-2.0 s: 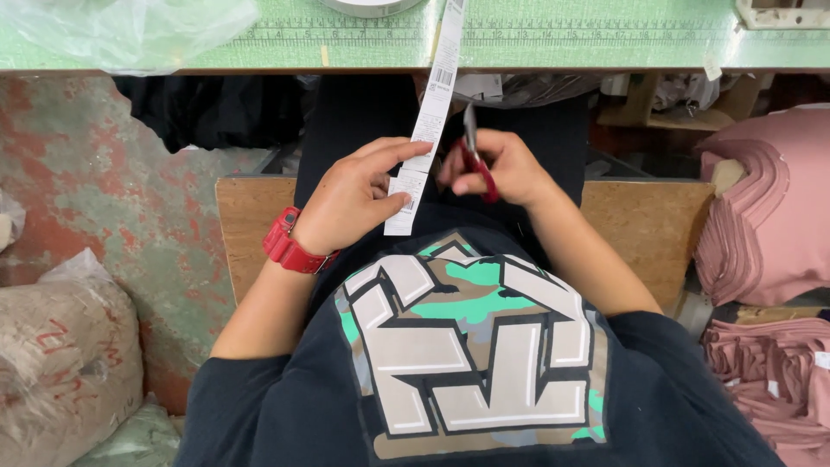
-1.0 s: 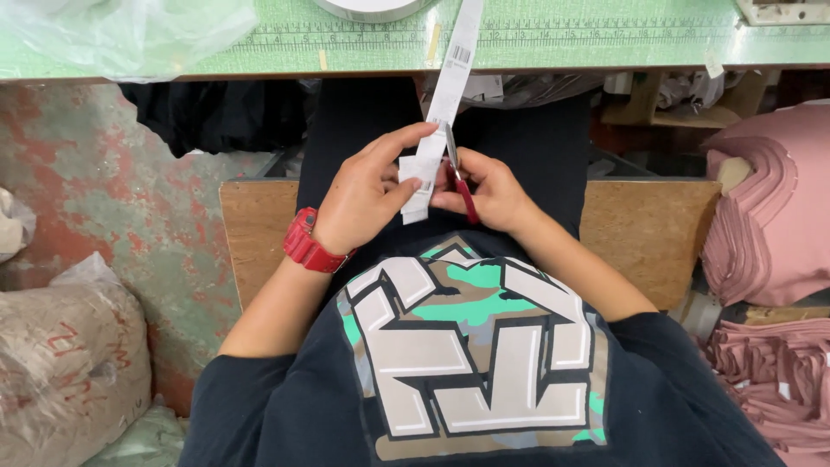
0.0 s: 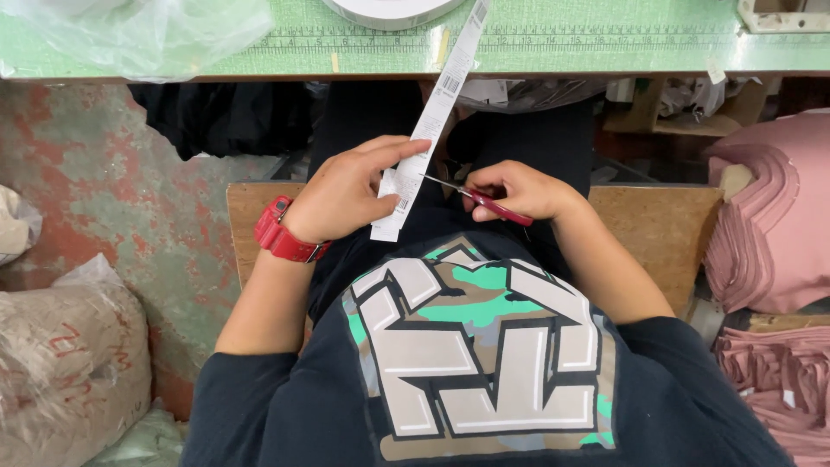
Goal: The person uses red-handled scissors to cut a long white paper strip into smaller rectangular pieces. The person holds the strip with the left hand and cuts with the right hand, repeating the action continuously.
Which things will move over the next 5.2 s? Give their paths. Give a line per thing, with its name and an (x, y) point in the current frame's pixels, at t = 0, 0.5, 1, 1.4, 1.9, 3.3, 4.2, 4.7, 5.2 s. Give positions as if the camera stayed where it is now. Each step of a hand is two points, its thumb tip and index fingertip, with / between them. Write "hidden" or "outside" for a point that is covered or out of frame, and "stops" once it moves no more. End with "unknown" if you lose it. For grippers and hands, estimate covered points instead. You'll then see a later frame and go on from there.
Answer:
red-handled scissors: (475, 196) (461, 192) (481, 132) (464, 168) (478, 190) (492, 121) (492, 144) (505, 171) (491, 151)
long white label strip: (440, 104) (444, 102) (455, 96) (456, 104) (440, 104) (457, 98) (470, 99) (469, 89) (471, 74)
stack of cut white labels: (390, 210) (395, 210) (404, 194) (418, 169) (391, 196) (408, 194) (436, 151) (433, 166) (431, 162)
left hand: (390, 196)/(422, 142) (390, 198)/(425, 143) (399, 191)/(430, 131) (420, 170)/(439, 123) (391, 180)/(418, 138) (407, 184)/(433, 129) (443, 150)/(460, 99) (432, 147)/(462, 96) (432, 150)/(463, 96)
right hand: (468, 218)/(465, 208) (456, 216)/(458, 204) (431, 171)/(449, 148) (426, 195)/(441, 176) (472, 215)/(470, 201) (436, 152)/(459, 134) (443, 172)/(460, 154) (494, 198)/(496, 183) (480, 181)/(481, 161)

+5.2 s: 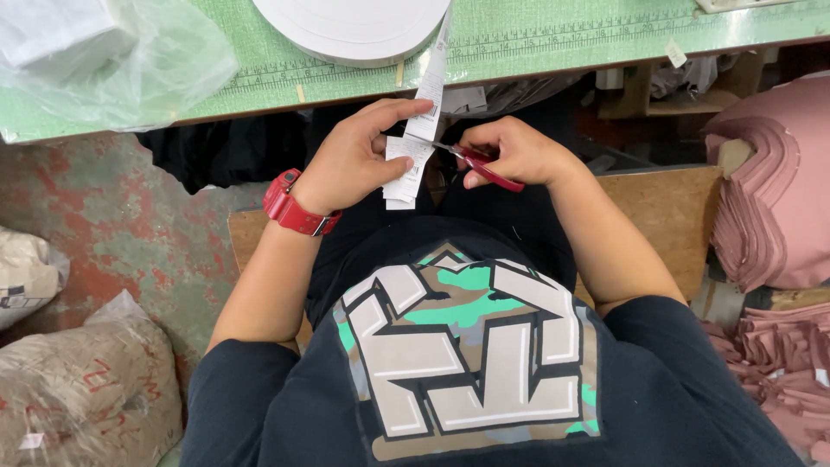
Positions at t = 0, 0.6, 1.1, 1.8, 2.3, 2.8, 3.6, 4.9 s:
red-handled scissors: (467, 156) (483, 150) (515, 82) (507, 121) (497, 110) (483, 101) (482, 99) (481, 115)
long white label strip: (431, 86) (432, 82) (455, 86) (439, 52) (446, 43) (447, 34) (448, 34) (451, 16)
stack of cut white labels: (403, 174) (406, 173) (425, 121) (432, 126) (420, 110) (412, 99) (413, 97) (414, 108)
left hand: (403, 162)/(426, 106) (406, 159)/(428, 102) (422, 114)/(445, 58) (429, 104)/(447, 44) (433, 92)/(458, 30) (426, 84)/(460, 29) (428, 82)/(463, 30) (415, 103)/(455, 44)
right hand: (459, 186)/(460, 166) (470, 182)/(479, 161) (458, 114)/(482, 100) (499, 147)/(491, 143) (494, 128)/(486, 135) (479, 121)/(470, 126) (477, 118)/(474, 122) (468, 131)/(485, 136)

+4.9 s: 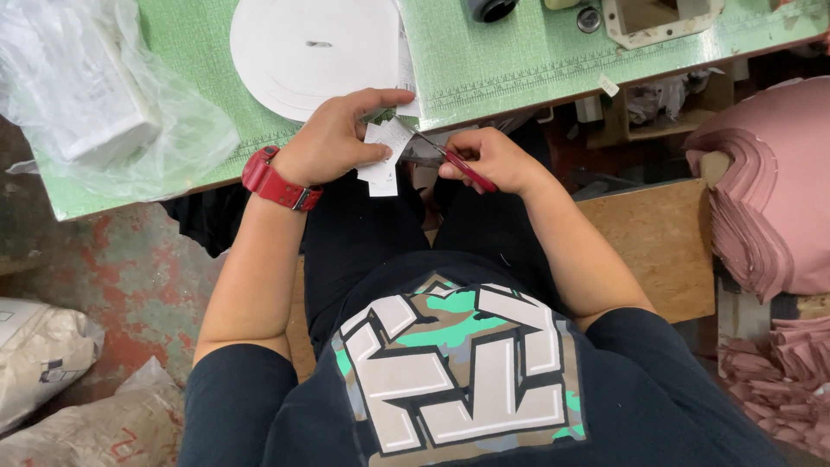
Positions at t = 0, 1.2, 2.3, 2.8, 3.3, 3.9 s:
red-handled scissors: (449, 156) (446, 149) (471, 211) (441, 96) (437, 91) (468, 171)
long white label strip: (406, 80) (405, 77) (410, 87) (417, 96) (421, 79) (405, 88)
white label roll: (319, 44) (319, 44) (319, 44) (321, 49) (307, 48) outside
left hand: (384, 151)/(411, 101) (385, 149)/(412, 101) (471, 152)/(500, 139) (394, 102)/(395, 86) (399, 89)/(384, 67) (356, 62)/outside
right hand: (439, 171)/(455, 173) (437, 164)/(454, 168) (465, 190)/(473, 202) (413, 114)/(451, 87) (426, 100)/(444, 95) (446, 168)/(458, 165)

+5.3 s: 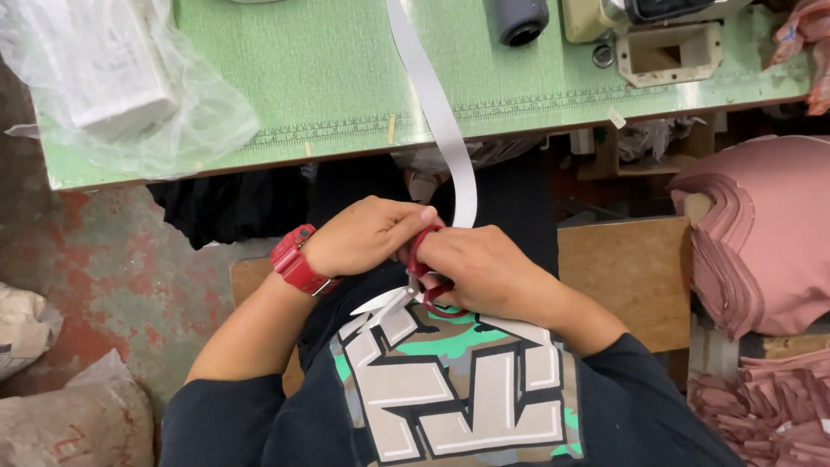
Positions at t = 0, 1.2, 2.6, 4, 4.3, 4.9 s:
red-handled scissors: (418, 288) (463, 237) (455, 256) (471, 246) (466, 256) (457, 251)
long white label strip: (441, 119) (395, 141) (407, 176) (409, 175) (394, 177) (396, 175)
stack of cut white labels: hidden hidden (397, 267) (395, 250) (393, 255) (399, 258)
left hand: (437, 209)/(447, 235) (357, 205)/(347, 158) (409, 251)/(426, 216) (404, 240)/(410, 197) (400, 247)/(412, 204) (401, 253)/(418, 209)
right hand: (425, 276)/(434, 268) (454, 257)/(447, 245) (454, 284)/(456, 267) (464, 273)/(462, 252) (466, 288)/(464, 266) (454, 278)/(462, 265)

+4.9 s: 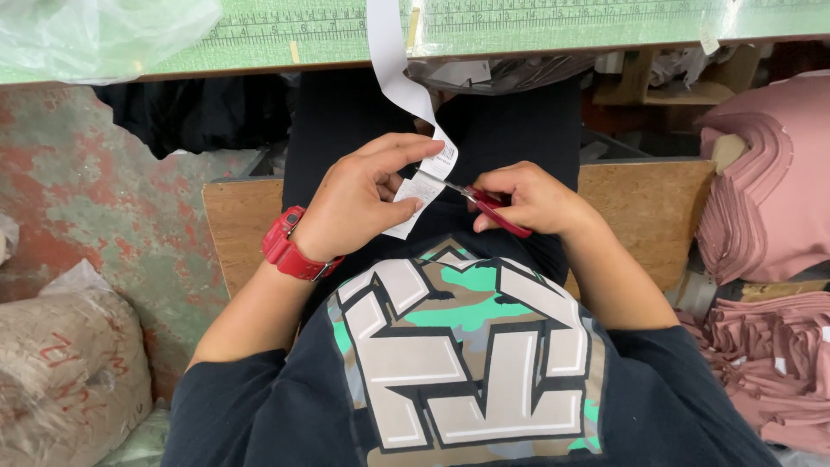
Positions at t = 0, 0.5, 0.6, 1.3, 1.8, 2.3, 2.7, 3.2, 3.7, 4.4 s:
red-handled scissors: (473, 196) (525, 134) (510, 159) (463, 190) (482, 205) (471, 201) (503, 171) (486, 156) (462, 172) (476, 199)
long white label strip: (411, 97) (416, 101) (419, 106) (393, 115) (406, 118) (438, 85) (440, 76) (451, 91) (431, 89) (430, 86)
stack of cut white labels: (410, 208) (427, 193) (421, 191) (426, 191) (400, 221) (404, 220) (409, 218) (415, 179) (415, 202) (394, 212)
left hand: (412, 201)/(437, 147) (427, 191)/(445, 134) (426, 188)/(439, 129) (425, 183)/(434, 151) (406, 202)/(432, 148) (407, 209)/(440, 157) (412, 207)/(444, 154) (416, 176)/(431, 122) (418, 183)/(434, 142) (399, 198)/(420, 136)
right hand: (469, 230)/(477, 212) (464, 165)/(487, 150) (454, 198)/(472, 176) (434, 208)/(445, 194) (482, 241)/(479, 214) (467, 235)/(474, 213) (481, 210)/(478, 184) (439, 194)/(459, 167) (432, 203)/(442, 180) (478, 233)/(470, 211)

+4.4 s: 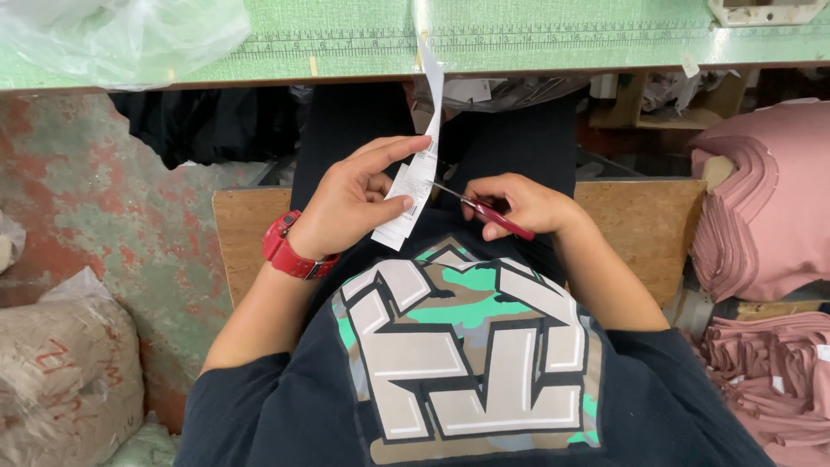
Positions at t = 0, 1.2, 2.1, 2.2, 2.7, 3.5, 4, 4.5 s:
red-handled scissors: (476, 206) (465, 197) (462, 198) (473, 200) (490, 128) (452, 172) (469, 186) (460, 183)
long white label strip: (434, 99) (426, 98) (429, 97) (429, 101) (431, 103) (411, 107) stops
stack of cut white labels: (398, 214) (391, 217) (393, 216) (392, 216) (392, 194) (409, 198) (389, 224) (391, 222)
left hand: (403, 201)/(424, 144) (394, 205)/(421, 151) (396, 205)/(423, 154) (396, 204)/(421, 150) (394, 186)/(406, 132) (406, 181)/(419, 148) (392, 200)/(409, 142) (390, 207)/(412, 146)
right hand: (478, 238)/(469, 219) (463, 228)/(460, 207) (460, 225)/(465, 209) (472, 230)/(473, 212) (436, 169)/(458, 148) (415, 204)/(429, 183) (469, 220)/(464, 196) (459, 215)/(459, 193)

